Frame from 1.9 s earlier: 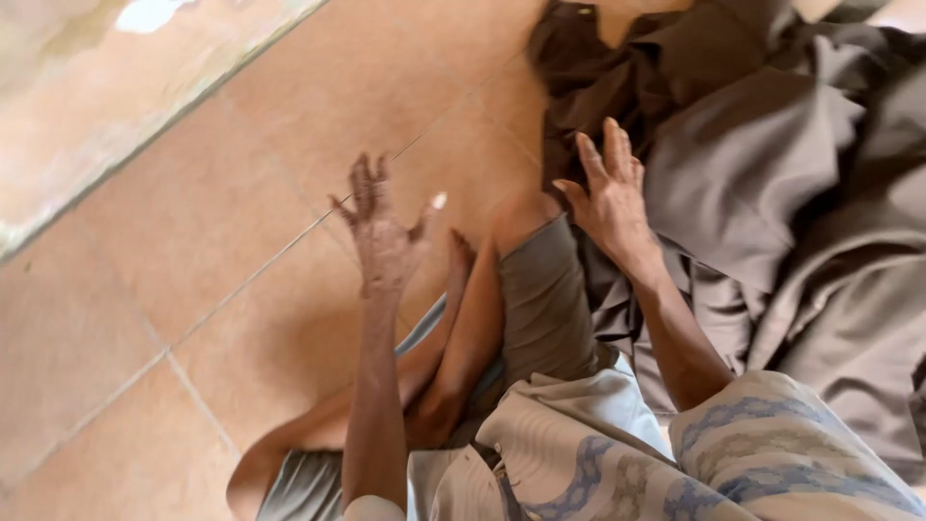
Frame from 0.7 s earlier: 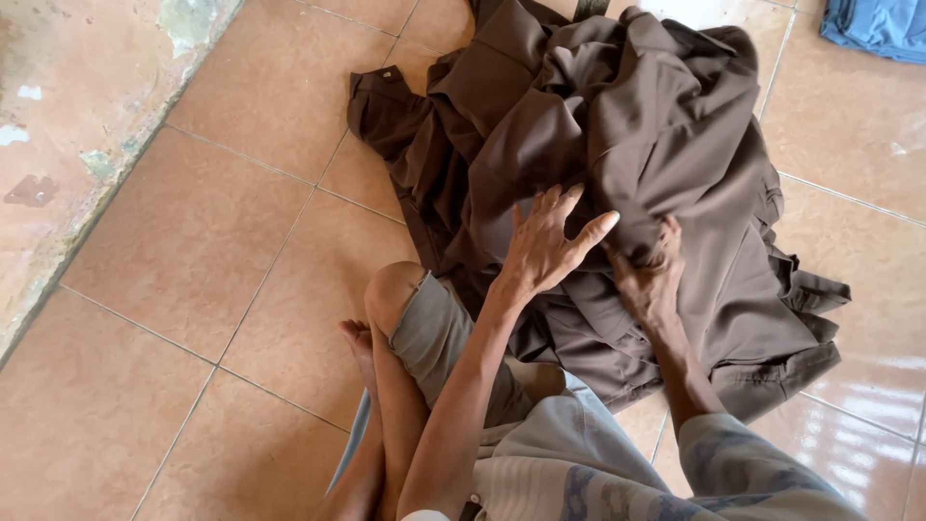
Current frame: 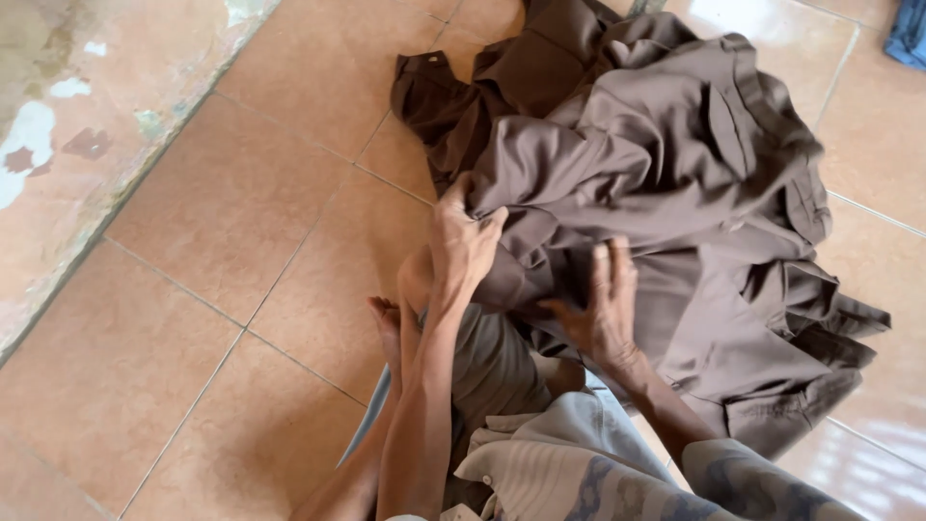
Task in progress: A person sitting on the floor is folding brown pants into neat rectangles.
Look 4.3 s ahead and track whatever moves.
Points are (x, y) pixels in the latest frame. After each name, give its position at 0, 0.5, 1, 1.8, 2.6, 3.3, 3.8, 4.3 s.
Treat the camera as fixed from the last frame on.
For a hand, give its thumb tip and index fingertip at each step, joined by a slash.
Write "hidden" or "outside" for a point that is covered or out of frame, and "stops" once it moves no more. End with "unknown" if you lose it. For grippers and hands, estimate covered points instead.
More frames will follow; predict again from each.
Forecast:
brown pants: (644, 159) (531, 160) (287, 324) (265, 431) (309, 411) (276, 447) (262, 452) (297, 428)
left hand: (507, 213)/(487, 182) (384, 262)/(352, 237) (251, 472)/(235, 473) outside (365, 458)/(347, 450) (322, 423)/(308, 417) (321, 438)/(292, 427) (281, 508)/(286, 496)
right hand: (541, 296)/(598, 245) (492, 208)/(496, 191) (360, 335)/(318, 326) (314, 436)/(277, 434) (383, 400)/(381, 379) (297, 393)/(306, 393) (330, 414)/(305, 426) (363, 355)/(342, 317)

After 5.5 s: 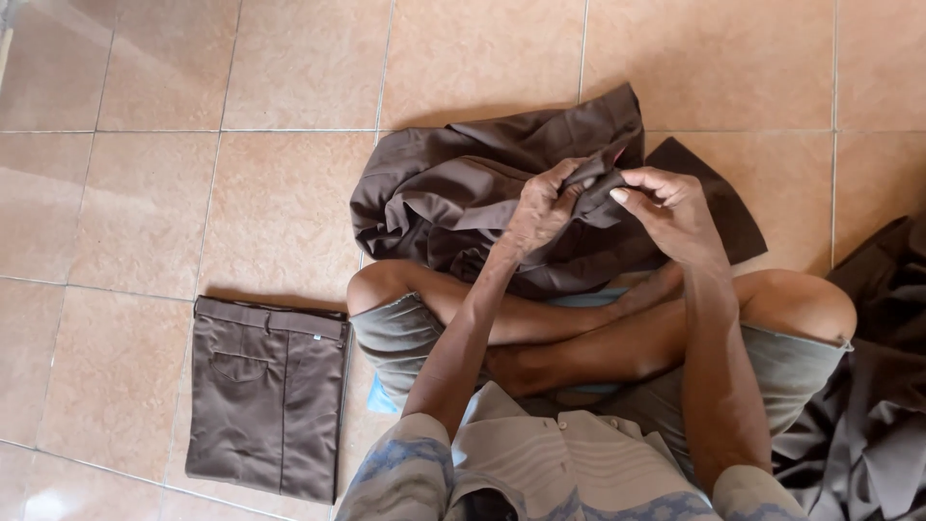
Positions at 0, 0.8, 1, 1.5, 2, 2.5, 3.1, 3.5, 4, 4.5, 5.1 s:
brown pants: (521, 188) (478, 191) (479, 194) (569, 166) (578, 166) (602, 164) (616, 155) (606, 157) (601, 153) (618, 151) (616, 166)
left hand: (593, 183)/(601, 164) (366, 153)/(365, 163) (378, 162)/(371, 166) (359, 172)/(355, 179) (342, 181)/(330, 180) (332, 193)/(332, 194) (338, 198)/(337, 199) (334, 194)/(325, 205) (344, 195)/(340, 196) (342, 194)/(338, 192) (332, 203)/(326, 217)
right hand: (617, 195)/(612, 183) (517, 277)/(522, 223) (535, 253)/(527, 237) (558, 222)/(583, 186) (561, 236)/(565, 233) (753, 212)/(769, 206) (682, 204)/(683, 155) (681, 203)/(673, 192) (678, 174)/(711, 132) (664, 180)/(662, 173) (673, 253)/(675, 254)

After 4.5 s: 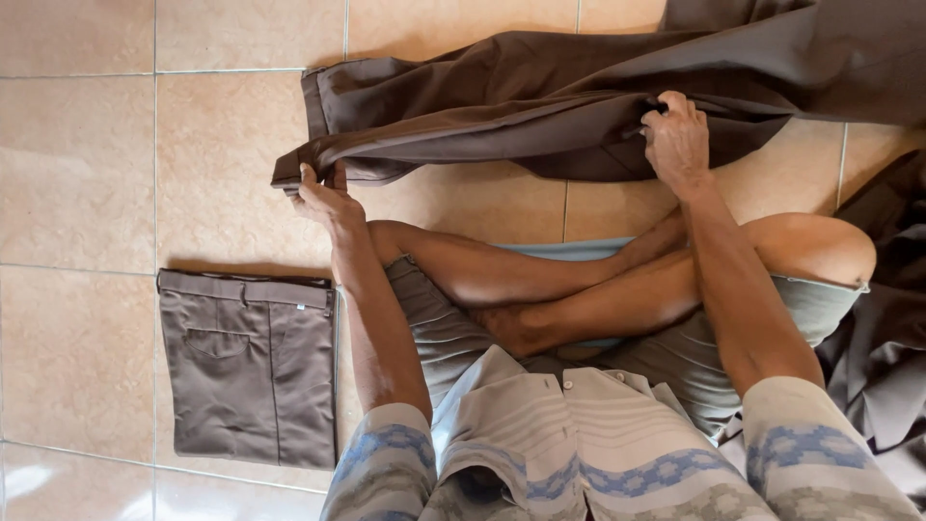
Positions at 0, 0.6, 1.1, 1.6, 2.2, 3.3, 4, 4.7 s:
brown pants: (600, 101) (599, 118) (591, 123) (585, 137) (579, 138) (591, 110) (508, 141) (483, 141)
left hand: (300, 169)/(295, 166) (292, 178)/(287, 194) (296, 176)/(287, 189) (293, 176)/(287, 189) (294, 178)/(290, 192) (595, 159)/(575, 87) (398, 121)/(410, 93) (358, 181)/(352, 157)
right hand: (649, 130)/(647, 122) (660, 209)/(663, 210) (603, 248)/(596, 221) (601, 190)/(594, 156) (625, 233)/(607, 216) (626, 118)/(618, 121) (604, 188)/(595, 158) (609, 148)/(611, 146)

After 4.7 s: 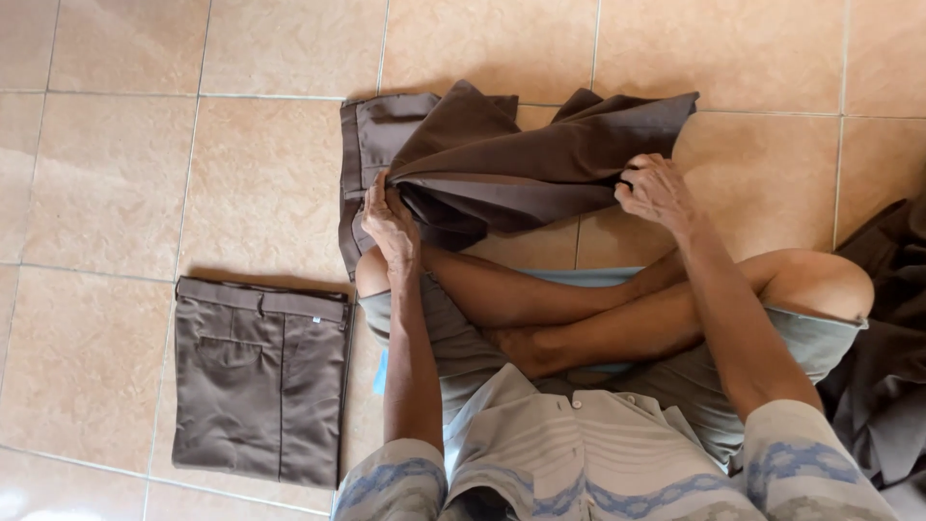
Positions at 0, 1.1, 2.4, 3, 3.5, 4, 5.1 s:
brown pants: (506, 166) (487, 86) (514, 148) (521, 146) (528, 142) (531, 141) (522, 140)
left hand: (388, 193)/(386, 170) (380, 83)/(376, 54) (498, 207)/(489, 204) (463, 193)/(465, 188) (485, 194)/(486, 199) (493, 208)/(497, 200) (496, 206)/(504, 203)
right hand: (623, 184)/(625, 183) (836, 61)/(820, 29) (707, 178)/(716, 180) (715, 178)/(722, 189) (732, 168)/(735, 182) (737, 172)/(742, 179) (736, 171)/(735, 176)

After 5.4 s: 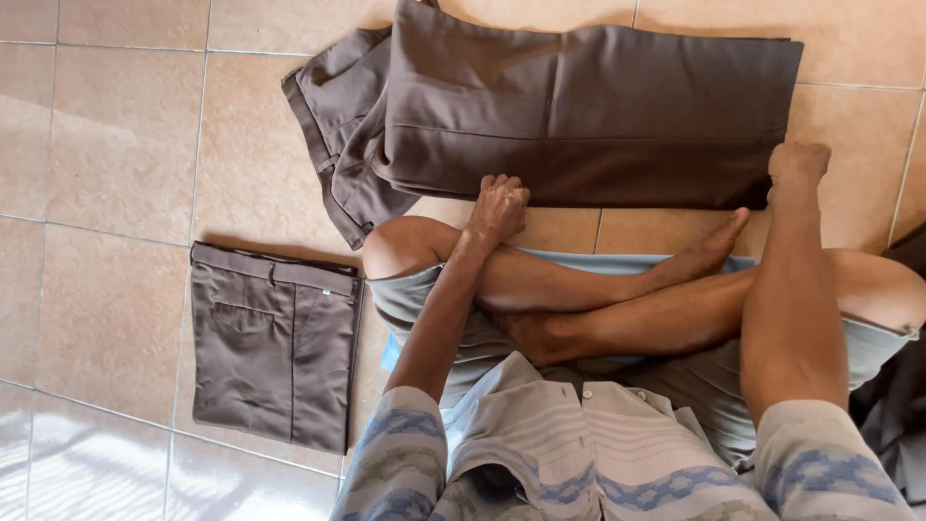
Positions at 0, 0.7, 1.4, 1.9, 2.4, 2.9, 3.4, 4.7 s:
brown pants: (543, 119) (509, 119) (556, 115) (535, 115) (521, 120) (561, 120) (545, 127) (511, 122)
left hand: (521, 199)/(521, 202) (533, 209)/(541, 174) (544, 197)/(533, 189) (535, 209)/(548, 185) (539, 211)/(542, 194) (516, 195)/(497, 152) (521, 175)/(518, 170) (532, 163)/(523, 161)
right hand: (780, 165)/(790, 169) (709, 135)/(727, 137) (759, 147)/(809, 134) (751, 134)/(759, 125) (747, 135)/(773, 123) (708, 152)/(751, 130) (658, 142)/(662, 124) (728, 115)/(737, 131)

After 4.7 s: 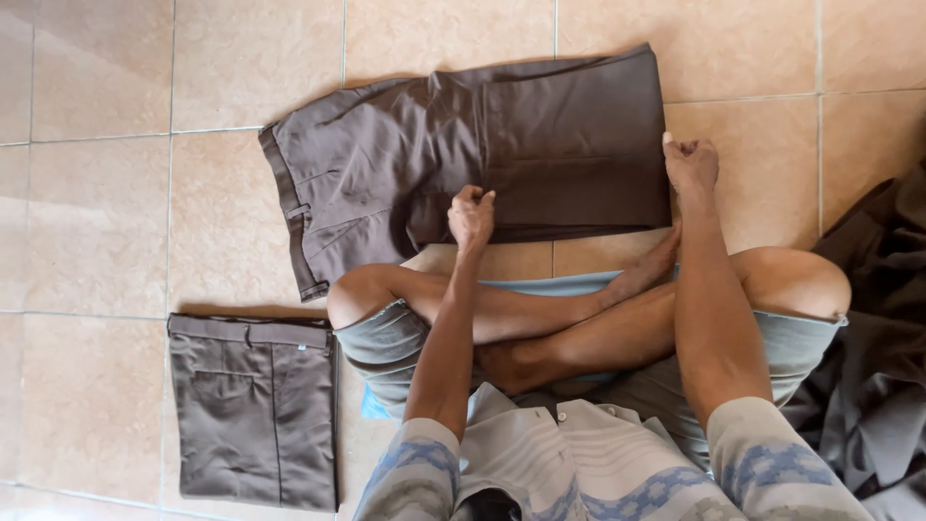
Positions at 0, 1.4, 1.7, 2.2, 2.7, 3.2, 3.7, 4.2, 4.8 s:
brown pants: (470, 162) (470, 172) (469, 165) (467, 166) (492, 161) (487, 165) (421, 165) (463, 174) (434, 170)
left hand: (493, 198)/(486, 197) (497, 215)/(476, 209) (477, 213)/(469, 215) (466, 211)/(463, 214) (476, 225)/(455, 206) (489, 216)/(483, 201) (439, 182)/(461, 189) (524, 197)/(508, 203) (378, 174)/(353, 172)
right hand: (669, 139)/(680, 153) (656, 155)/(678, 149) (653, 102)/(675, 74) (647, 117)/(660, 115) (676, 161)/(694, 172) (670, 167)/(679, 167) (510, 158)/(522, 154) (589, 200)/(608, 191) (580, 187)/(581, 192)

